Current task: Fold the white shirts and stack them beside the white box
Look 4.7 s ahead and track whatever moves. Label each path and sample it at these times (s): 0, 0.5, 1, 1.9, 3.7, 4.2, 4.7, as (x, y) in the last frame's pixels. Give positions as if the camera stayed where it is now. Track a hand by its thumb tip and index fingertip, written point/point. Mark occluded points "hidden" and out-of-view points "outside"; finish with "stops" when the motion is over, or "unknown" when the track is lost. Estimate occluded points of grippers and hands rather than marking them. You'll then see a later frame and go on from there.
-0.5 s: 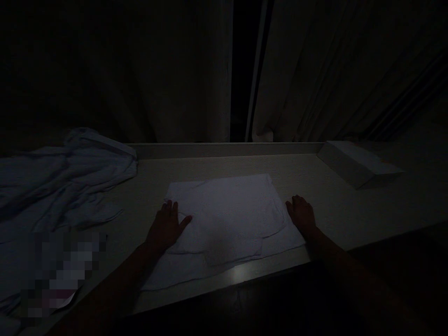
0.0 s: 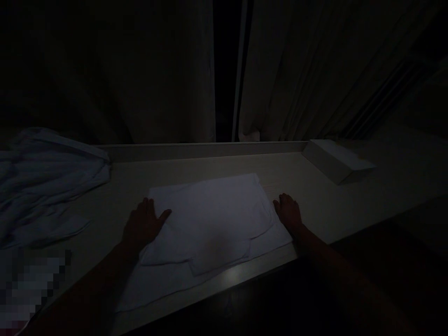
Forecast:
right hand: (277, 202)/(279, 197) (277, 212)/(281, 213) (281, 237)/(285, 237) (225, 295)/(222, 296) (249, 282)/(250, 264) (230, 279)/(229, 262) (155, 276)/(151, 248)

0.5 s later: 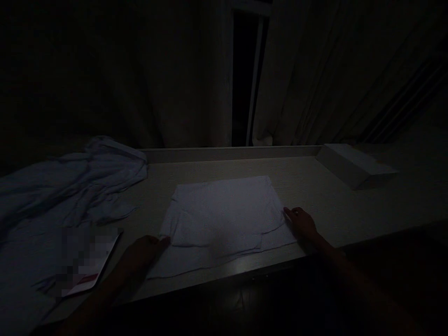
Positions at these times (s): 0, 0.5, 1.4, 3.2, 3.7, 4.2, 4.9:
white shirt: (224, 224) (223, 228) (222, 232) stops
right hand: (287, 211)/(291, 212) (290, 233)/(294, 234) (238, 276)/(236, 277) (260, 268)/(261, 252) (242, 261)/(242, 247) (182, 253)/(180, 231) (163, 243)/(164, 230)

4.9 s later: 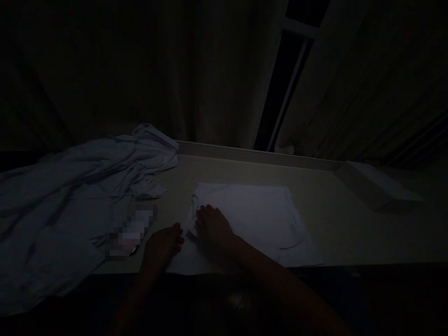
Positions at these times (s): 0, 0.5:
left hand: (184, 225)/(184, 236) (190, 233)/(188, 228)
right hand: (197, 224)/(197, 213) (202, 241)/(197, 222)

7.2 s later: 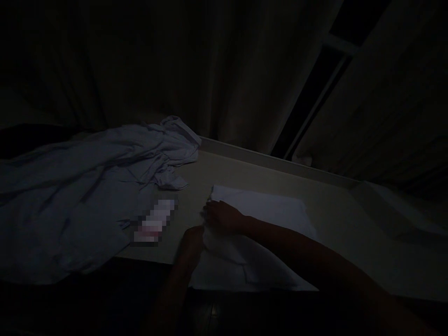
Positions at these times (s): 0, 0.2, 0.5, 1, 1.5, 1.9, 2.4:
left hand: (210, 233)/(212, 232) (202, 230)/(201, 231) (210, 235)/(213, 221) (214, 236)/(215, 226) (214, 235)/(213, 225) (214, 236)/(214, 226) (226, 237)/(211, 222)
right hand: (208, 219)/(205, 209) (206, 232)/(204, 215) (213, 220)/(209, 210) (209, 199)/(209, 197) (205, 200)/(203, 195) (210, 205)/(205, 198) (205, 206)/(212, 189)

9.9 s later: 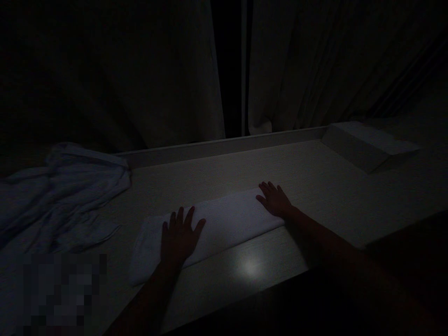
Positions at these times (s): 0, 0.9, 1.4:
left hand: (203, 223)/(192, 208) (202, 222)/(191, 208) (206, 239)/(196, 222)
right hand: (258, 197)/(260, 185) (258, 198)/(259, 186) (268, 211)/(268, 196)

